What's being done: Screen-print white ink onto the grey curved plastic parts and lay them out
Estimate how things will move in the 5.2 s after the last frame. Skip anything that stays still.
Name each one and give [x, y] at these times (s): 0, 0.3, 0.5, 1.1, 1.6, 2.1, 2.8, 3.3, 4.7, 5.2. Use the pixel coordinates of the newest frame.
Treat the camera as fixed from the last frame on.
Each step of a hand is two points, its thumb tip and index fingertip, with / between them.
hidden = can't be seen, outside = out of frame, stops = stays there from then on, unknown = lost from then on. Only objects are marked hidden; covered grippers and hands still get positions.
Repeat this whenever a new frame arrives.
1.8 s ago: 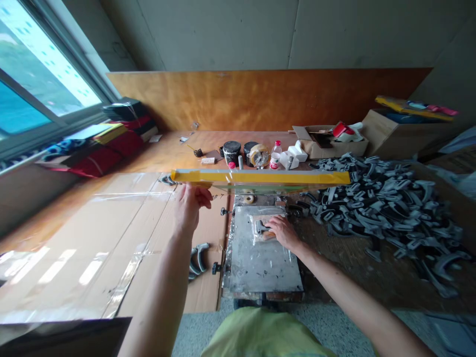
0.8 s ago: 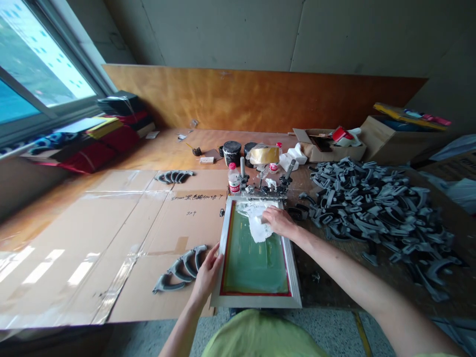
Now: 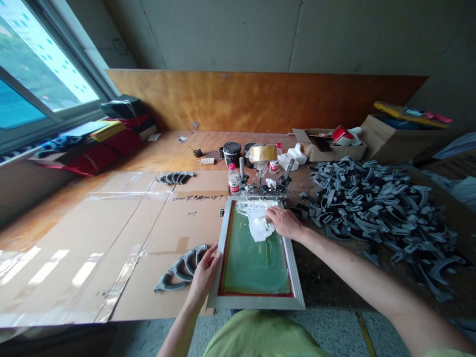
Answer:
screen printing frame with green mesh: [257, 251] [258, 252] [261, 222] [272, 185] [272, 185] [272, 185] [272, 185] [272, 185] [272, 185] [267, 191]
small ink squeegee: [269, 218] [264, 195] [264, 185] stops
bunch of grey curved plastic parts: [182, 270] [182, 270] [182, 270] [182, 270] [182, 270] [182, 269] [183, 269] [181, 271] [165, 192] [168, 194]
grey curved plastic part: hidden hidden hidden [245, 255] [166, 303] [163, 296] [160, 288] [158, 295] [151, 196] [152, 197]
grey curved plastic part: hidden hidden hidden hidden [337, 235] [271, 229] [262, 229] [262, 229] hidden [260, 229]
left hand: [220, 253]/[218, 246] [214, 243]/[215, 235] [201, 219]/[213, 221] [243, 250]/[250, 255] [167, 293]/[178, 301] unknown
right hand: [273, 220]/[267, 221] [270, 194]/[268, 177] [297, 184]/[296, 181] [255, 255]/[252, 254] [340, 240]/[336, 237] [279, 233]/[273, 230] [271, 231]/[264, 228] [271, 231]/[264, 229] unknown

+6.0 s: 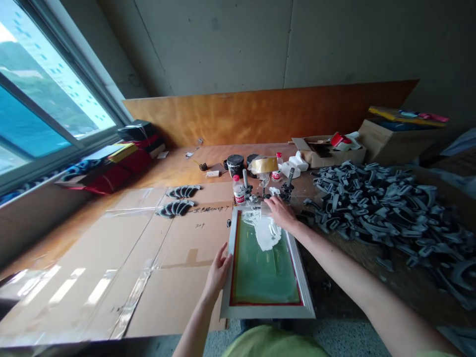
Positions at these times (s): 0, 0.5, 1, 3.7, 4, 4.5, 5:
screen printing frame with green mesh: [266, 260] [264, 260] [264, 260] [265, 246] [263, 260] stops
small ink squeegee: [266, 208] [269, 228] [268, 236] [267, 198] [267, 208] [278, 238] [269, 223]
left hand: [230, 253]/[226, 245] [231, 255]/[230, 248] [231, 254]/[230, 249] [212, 233]/[222, 235] [230, 261]/[226, 252] stops
right hand: [271, 213]/[266, 204] [275, 229]/[271, 231] [275, 236]/[270, 239] [293, 229]/[287, 227] [272, 214]/[268, 203] [283, 237]/[278, 243] [273, 228]/[263, 220]

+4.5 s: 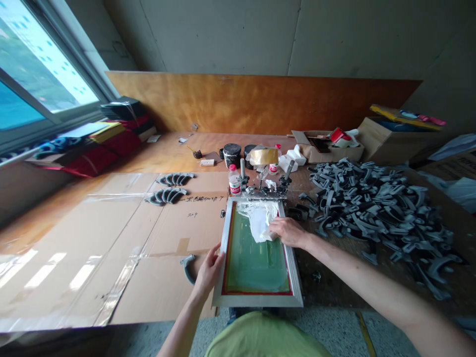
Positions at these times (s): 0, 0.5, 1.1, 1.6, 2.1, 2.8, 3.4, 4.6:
screen printing frame with green mesh: [257, 251] [257, 252] [262, 188] [250, 184] [250, 184] [260, 210] [256, 251] [259, 251]
small ink squeegee: [273, 231] [265, 216] hidden hidden hidden [267, 188] [265, 209] [265, 193]
grey curved plastic part: hidden hidden [270, 229] [215, 257] [180, 272] stops
grey curved plastic part: hidden hidden hidden hidden [322, 220] [268, 233] hidden hidden
left hand: [224, 252]/[222, 246] [224, 251]/[221, 243] [206, 186]/[215, 192] [220, 255]/[224, 264] [191, 266]/[179, 287] [198, 205]/[211, 208] [223, 256]/[220, 249] [209, 239]/[216, 235]
right hand: [278, 230]/[273, 235] [268, 220]/[259, 213] [278, 231]/[276, 223] [278, 241]/[271, 241] [316, 227]/[313, 225] [275, 230]/[272, 230] [267, 211]/[264, 211] [273, 193]/[270, 179]

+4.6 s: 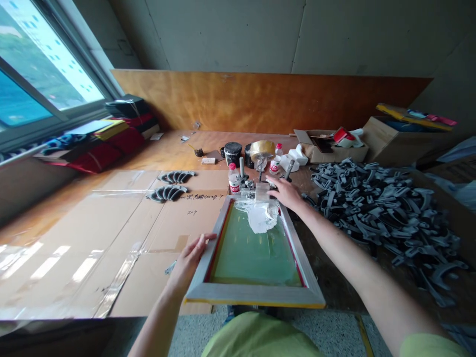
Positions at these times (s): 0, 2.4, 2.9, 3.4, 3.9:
screen printing frame with green mesh: [256, 250] [256, 237] [254, 250] stops
small ink squeegee: [263, 192] [262, 191] [261, 214] [261, 226] [265, 193]
left hand: [206, 237]/[213, 233] [202, 223]/[210, 222] [220, 252]/[220, 246] [219, 252]/[219, 247] [209, 237]/[216, 234]

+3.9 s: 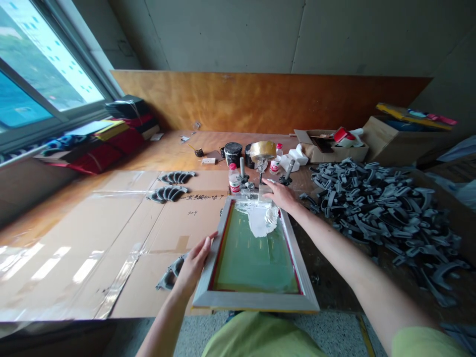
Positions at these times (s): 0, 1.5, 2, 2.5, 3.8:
screen printing frame with green mesh: [257, 252] [264, 184] [264, 184] [258, 242] [255, 250]
small ink squeegee: [266, 193] hidden hidden [266, 189] [265, 236]
grey curved plastic part: hidden [162, 287] [165, 277] stops
grey curved plastic part: hidden [303, 215] [263, 230] hidden hidden
left hand: [210, 238]/[217, 235] [168, 281]/[171, 296] [179, 226]/[180, 236] [206, 223]/[216, 225] [222, 250]/[222, 247]
right hand: [266, 194]/[265, 180] [303, 217]/[301, 210] [268, 233]/[262, 229] [288, 211]/[282, 208] [270, 232]/[266, 236]

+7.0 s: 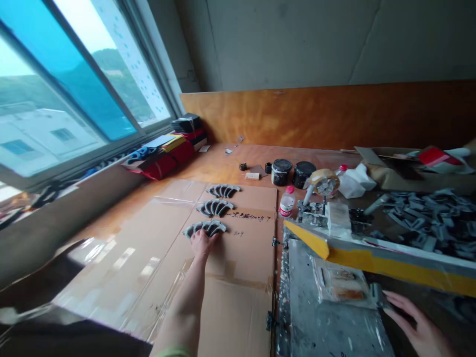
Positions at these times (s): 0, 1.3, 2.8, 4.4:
screen printing frame with green mesh: [379, 258] [344, 298] [327, 313] [309, 220]
small ink squeegee: [338, 218] [338, 218] [329, 229] [324, 206]
grey curved plastic part: [220, 228] [234, 240] stops
grey curved plastic part: [212, 228] [226, 242] stops
grey curved plastic part: [205, 228] [218, 243] stops
grey curved plastic part: [196, 230] [211, 245] stops
grey curved plastic part: [189, 232] [204, 247] stops
grey curved plastic part: [379, 297] hidden hidden [246, 305]
left hand: [216, 234]/[207, 233] [288, 273]/[289, 265] [290, 293]/[282, 274] unknown

